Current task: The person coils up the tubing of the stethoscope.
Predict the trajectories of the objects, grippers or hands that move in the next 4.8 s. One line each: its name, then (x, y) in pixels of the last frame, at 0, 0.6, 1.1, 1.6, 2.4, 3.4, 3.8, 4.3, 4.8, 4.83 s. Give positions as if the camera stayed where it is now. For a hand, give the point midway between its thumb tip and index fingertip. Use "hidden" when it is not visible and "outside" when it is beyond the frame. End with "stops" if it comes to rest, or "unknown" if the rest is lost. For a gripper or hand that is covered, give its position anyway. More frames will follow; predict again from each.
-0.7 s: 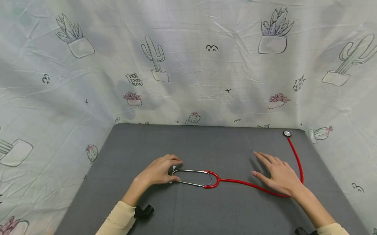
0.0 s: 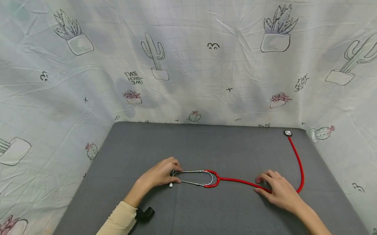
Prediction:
red stethoscope: (220, 179) (220, 178) (219, 174) (219, 173) (223, 176) (230, 180) (231, 179) (228, 169) (225, 165) (225, 166)
left hand: (180, 179) (180, 180) (180, 178) (180, 178) (183, 178) (194, 181) (196, 179) (195, 175) (194, 172) (194, 172)
right hand: (255, 189) (257, 189) (258, 183) (252, 173) (236, 166) (214, 160) (209, 160) (207, 154) (205, 158) (205, 158)

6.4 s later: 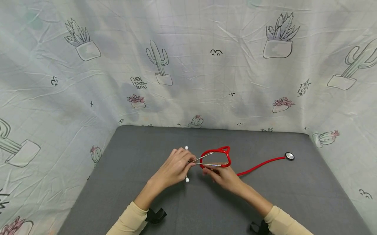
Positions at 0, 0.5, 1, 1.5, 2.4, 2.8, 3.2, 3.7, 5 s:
red stethoscope: (221, 150) (216, 147) (213, 144) (210, 142) (205, 138) (203, 135) (200, 133) (203, 138) (209, 159)
left hand: (194, 164) (192, 164) (190, 163) (188, 162) (186, 160) (184, 157) (182, 156) (183, 158) (190, 172)
right hand: (201, 173) (198, 174) (198, 177) (202, 181) (208, 181) (210, 180) (210, 185) (208, 185) (215, 163)

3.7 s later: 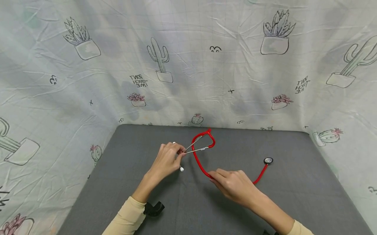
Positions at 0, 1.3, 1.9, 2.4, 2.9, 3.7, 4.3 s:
red stethoscope: (203, 134) (209, 155) (217, 163) (221, 163) (222, 162) (221, 161) (218, 153)
left hand: (183, 155) (190, 168) (195, 177) (198, 176) (198, 175) (196, 175) (195, 168)
right hand: (208, 180) (215, 158) (216, 157) (213, 153) (209, 153) (213, 158) (212, 160)

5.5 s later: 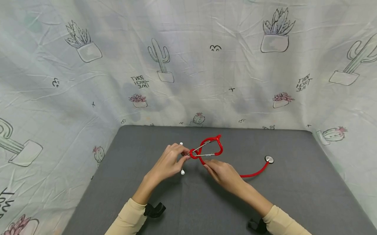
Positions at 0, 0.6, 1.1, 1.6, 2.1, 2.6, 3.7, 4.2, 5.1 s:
red stethoscope: (204, 142) (204, 140) (202, 140) (201, 139) (195, 136) (191, 132) (197, 145) (201, 150) (217, 160)
left hand: (188, 158) (188, 156) (187, 157) (186, 157) (182, 153) (179, 149) (184, 163) (188, 166) (200, 174)
right hand: (201, 169) (202, 170) (202, 171) (202, 173) (205, 175) (206, 175) (215, 186) (225, 172) (224, 154)

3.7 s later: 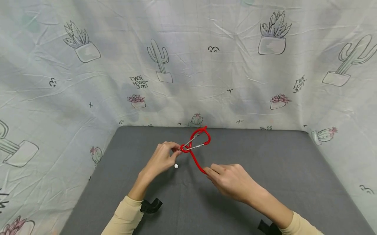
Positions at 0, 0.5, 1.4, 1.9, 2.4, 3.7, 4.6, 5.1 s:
red stethoscope: (192, 138) (196, 142) (210, 152) (212, 155) (213, 156) (206, 149) (204, 149) (202, 147)
left hand: (180, 154) (183, 157) (194, 164) (196, 167) (196, 169) (194, 161) (192, 160) (191, 157)
right hand: (205, 175) (215, 163) (216, 147) (214, 144) (212, 145) (203, 150) (201, 158) (201, 165)

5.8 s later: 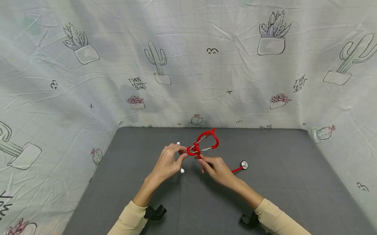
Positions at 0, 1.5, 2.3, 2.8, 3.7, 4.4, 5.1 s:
red stethoscope: (197, 145) (184, 135) (184, 135) (187, 134) (201, 146) (208, 151) (202, 146)
left hand: (186, 156) (175, 145) (175, 144) (177, 145) (189, 158) (194, 163) (190, 156)
right hand: (195, 162) (194, 173) (193, 180) (200, 174) (210, 149) (206, 137) (203, 141)

